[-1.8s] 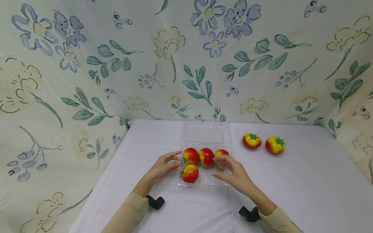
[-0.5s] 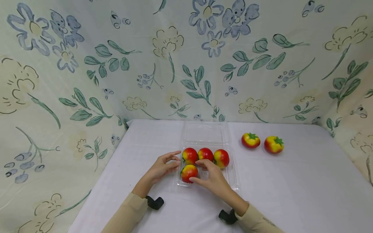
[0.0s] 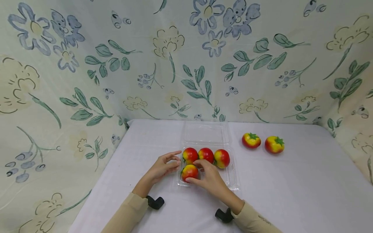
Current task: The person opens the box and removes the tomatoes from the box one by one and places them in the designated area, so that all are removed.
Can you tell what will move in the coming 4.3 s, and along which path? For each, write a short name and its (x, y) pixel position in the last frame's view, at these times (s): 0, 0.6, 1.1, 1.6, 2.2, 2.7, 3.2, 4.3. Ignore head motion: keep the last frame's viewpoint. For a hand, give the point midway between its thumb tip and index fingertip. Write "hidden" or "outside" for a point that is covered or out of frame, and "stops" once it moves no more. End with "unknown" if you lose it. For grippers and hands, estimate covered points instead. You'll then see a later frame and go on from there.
red and yellow tomato: (190, 173) (190, 173) (190, 173) (191, 173) (192, 171) (193, 171) (195, 169) (201, 166)
right hand: (192, 173) (191, 173) (192, 173) (192, 173) (194, 171) (196, 170) (199, 169) (206, 167)

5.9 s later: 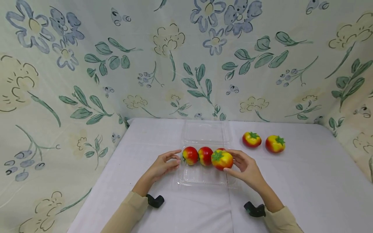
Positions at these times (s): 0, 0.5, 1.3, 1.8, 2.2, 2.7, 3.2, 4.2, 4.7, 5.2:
red and yellow tomato: (222, 160) (228, 159) (241, 156) (249, 154) (256, 153) (265, 152) (273, 153) (289, 153) (296, 151) (301, 148)
right hand: (229, 161) (236, 159) (249, 156) (256, 155) (263, 154) (273, 155) (281, 154) (299, 155) (306, 151) (311, 150)

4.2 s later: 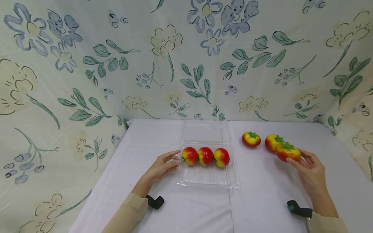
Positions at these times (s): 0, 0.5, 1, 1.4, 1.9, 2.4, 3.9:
red and yellow tomato: (288, 152) (295, 149) (300, 147) (300, 147) (298, 145) (297, 144) (295, 145)
right hand: (298, 153) (305, 150) (310, 149) (310, 148) (309, 145) stops

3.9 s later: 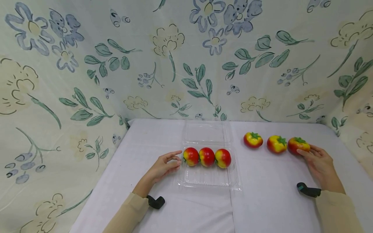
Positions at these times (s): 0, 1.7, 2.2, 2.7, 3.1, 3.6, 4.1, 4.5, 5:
right hand: (309, 146) (315, 149) (321, 149) unknown

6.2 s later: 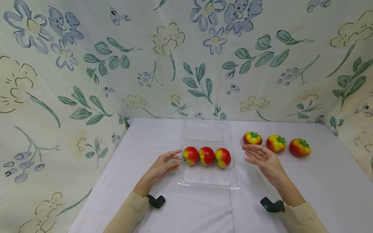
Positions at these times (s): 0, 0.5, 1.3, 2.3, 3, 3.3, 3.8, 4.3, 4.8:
right hand: (250, 151) (240, 150) (231, 153) (225, 156) (224, 156) (225, 157) (225, 158) (226, 157) (227, 156)

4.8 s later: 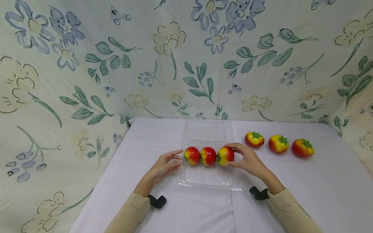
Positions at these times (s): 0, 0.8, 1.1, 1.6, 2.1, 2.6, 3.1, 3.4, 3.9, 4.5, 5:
red and yellow tomato: (226, 156) (229, 152) (231, 152) (235, 151) (241, 149) (246, 149) (250, 150) (253, 151) (255, 153) (255, 156) (255, 158)
right hand: (229, 156) (234, 151) (236, 150) (241, 149) (249, 147) (254, 148) (260, 149) (262, 149) (264, 151) (264, 154) (263, 156)

